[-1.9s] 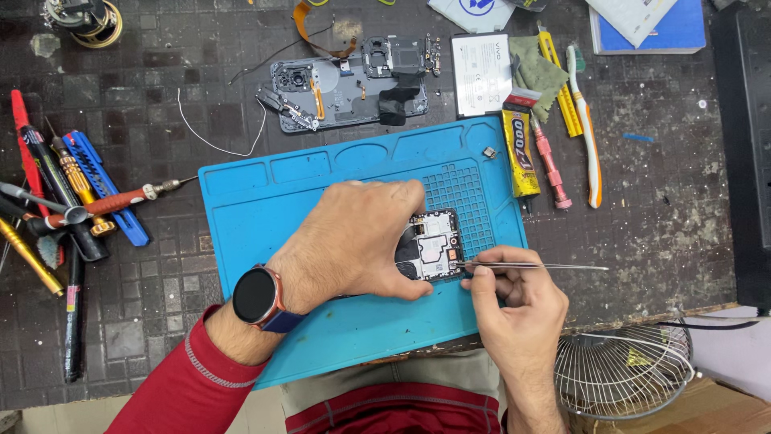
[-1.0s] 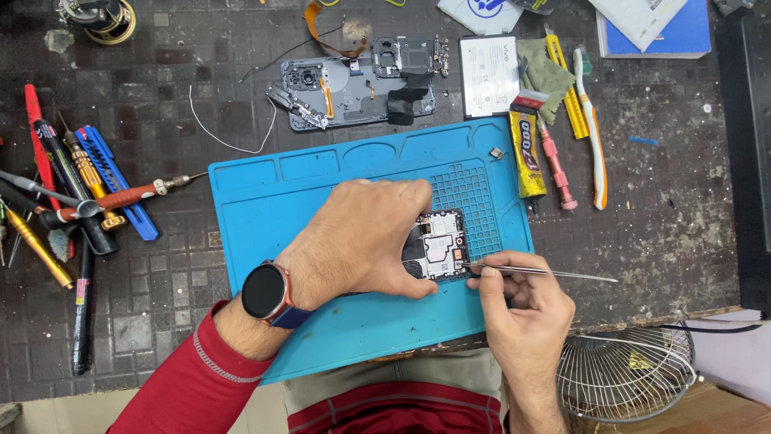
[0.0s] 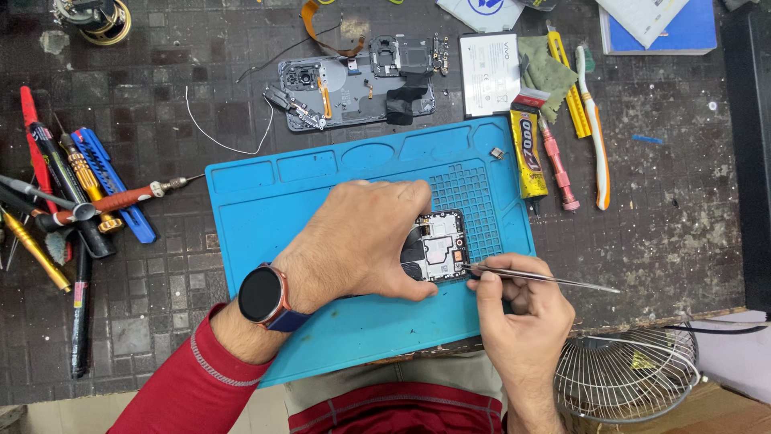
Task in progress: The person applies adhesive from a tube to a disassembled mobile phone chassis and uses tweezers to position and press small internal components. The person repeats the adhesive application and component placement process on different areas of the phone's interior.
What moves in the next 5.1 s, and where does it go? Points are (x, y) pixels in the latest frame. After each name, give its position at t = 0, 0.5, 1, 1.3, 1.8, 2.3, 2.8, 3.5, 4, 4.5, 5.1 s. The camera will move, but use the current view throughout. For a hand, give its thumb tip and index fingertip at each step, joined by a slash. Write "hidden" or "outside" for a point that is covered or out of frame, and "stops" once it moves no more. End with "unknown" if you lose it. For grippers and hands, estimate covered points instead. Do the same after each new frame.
metal tweezers: (545, 278) (543, 279) (542, 281) (540, 284) (543, 283) (529, 308) (516, 325) (487, 296) (500, 317) stops
left hand: (430, 289)/(408, 216) (430, 290)/(408, 217) (430, 290)/(407, 218) (429, 289)/(408, 216) (431, 296)/(409, 216) (459, 287)/(466, 267) (454, 288)/(473, 283) (452, 288)/(475, 282) (462, 296)/(483, 263) stops
right hand: (487, 274)/(494, 260) (486, 272)/(494, 261) (485, 273)/(492, 262) (484, 272)/(489, 265) (486, 272)/(491, 263) (478, 283)/(489, 271) (531, 366)/(606, 341) (485, 319)/(489, 293) (489, 314)/(495, 291) (492, 308)/(493, 288) (487, 302)/(491, 285)

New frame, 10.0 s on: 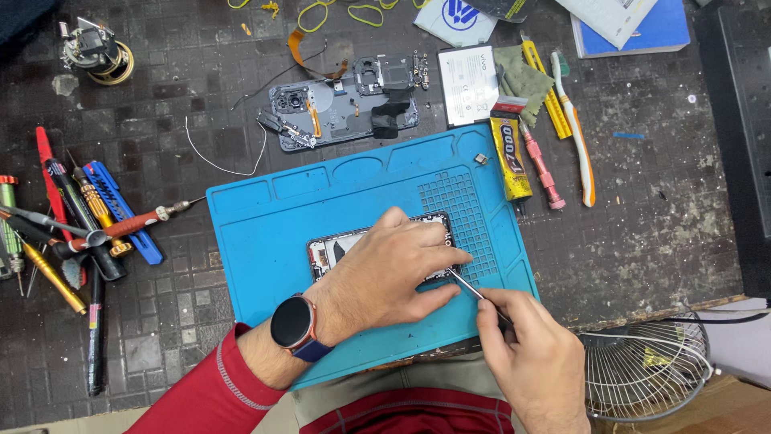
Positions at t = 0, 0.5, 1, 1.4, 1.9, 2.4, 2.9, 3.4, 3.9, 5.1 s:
metal tweezers: (493, 309) (503, 302) (501, 310) (495, 312) (503, 317) (493, 273) (494, 271) (497, 272) (489, 273) (591, 249)
left hand: (449, 295)/(464, 265) (450, 288)/(457, 268) (446, 292)/(445, 285) (432, 292)/(423, 283) (406, 235)/(391, 238) (422, 256)/(420, 236) (431, 262)/(429, 252) (425, 260)/(418, 250) (416, 258)/(413, 251) (335, 140)/(312, 133)
right hand: (483, 305)/(490, 296) (499, 303)/(501, 291) (499, 310)/(505, 297) (492, 314)/(500, 306) (495, 312)/(502, 303) (482, 271)/(494, 261) (476, 262)/(489, 254) (483, 263)/(495, 257) (472, 265)/(485, 259) (499, 273)/(597, 223)

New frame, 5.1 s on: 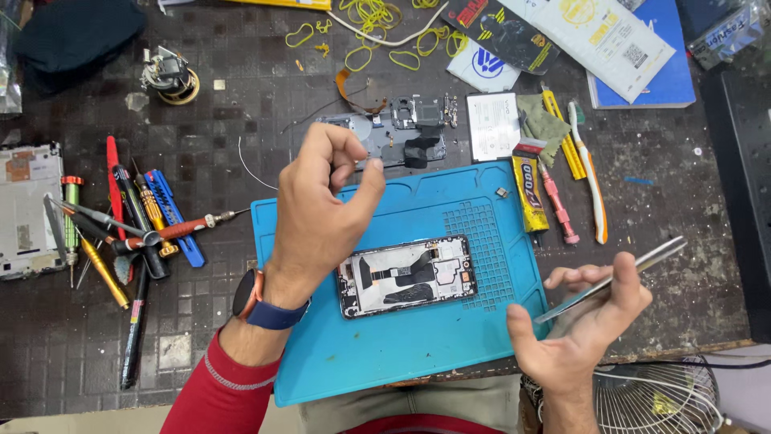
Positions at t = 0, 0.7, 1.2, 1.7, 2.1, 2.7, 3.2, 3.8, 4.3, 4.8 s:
metal tweezers: (610, 281) (564, 318) (574, 297) (522, 321) (520, 324) (512, 332) (516, 333) (517, 308) stops
open phone chassis with silver interior: (406, 276) (402, 274) (392, 289) stops
left hand: (380, 164)/(361, 157) (431, 247)/(425, 232) (414, 258)/(409, 245) (414, 260)/(417, 244) (415, 260)/(420, 243) stops
right hand: (520, 298)/(616, 257) (530, 288)/(534, 268) (517, 289)/(537, 279) (473, 306)/(493, 297) (470, 307)/(488, 300) (462, 309)/(484, 304) (464, 306)/(486, 303) (472, 299)/(483, 294) stops

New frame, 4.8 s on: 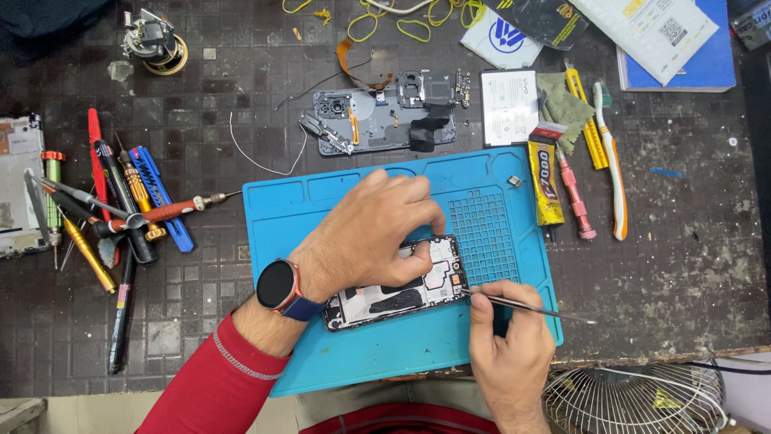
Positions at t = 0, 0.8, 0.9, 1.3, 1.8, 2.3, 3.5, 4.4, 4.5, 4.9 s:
metal tweezers: (529, 307) (530, 311) (529, 309) (531, 305) (533, 304) (526, 273) (526, 269) (526, 261) (525, 261) (518, 256)
right hand: (475, 293)/(493, 289) (474, 293)/(492, 290) (475, 292)/(491, 290) (479, 291)/(492, 290) (478, 293)/(495, 285) (477, 279)/(486, 274) (475, 277)/(485, 273) (476, 275)/(482, 272) (473, 276)/(480, 271) (471, 275)/(477, 268)

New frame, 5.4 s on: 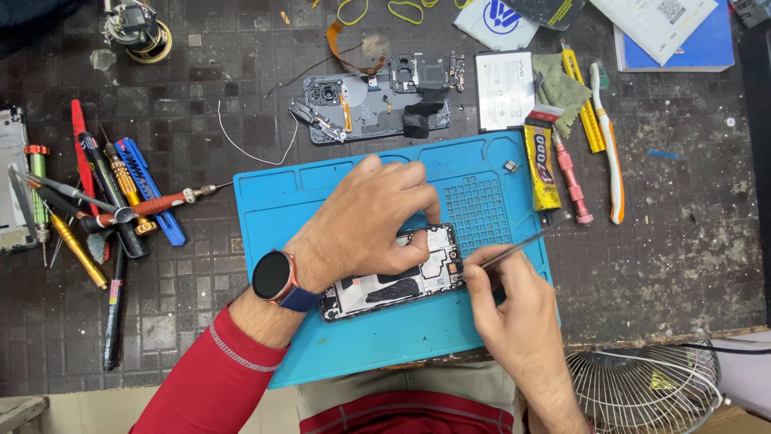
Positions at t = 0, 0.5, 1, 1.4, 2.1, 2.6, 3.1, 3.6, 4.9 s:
metal tweezers: (507, 252) (530, 308) (525, 322) (518, 332) (515, 335) (533, 314) (533, 310) (529, 308) (496, 356)
right hand: (470, 270)/(476, 263) (480, 293)/(497, 283) (475, 295)/(502, 296) (469, 296)/(495, 301) (469, 300)/(496, 307) (472, 296)/(481, 283) (475, 292)/(482, 283) (475, 291)/(481, 284) (458, 303)/(473, 302)

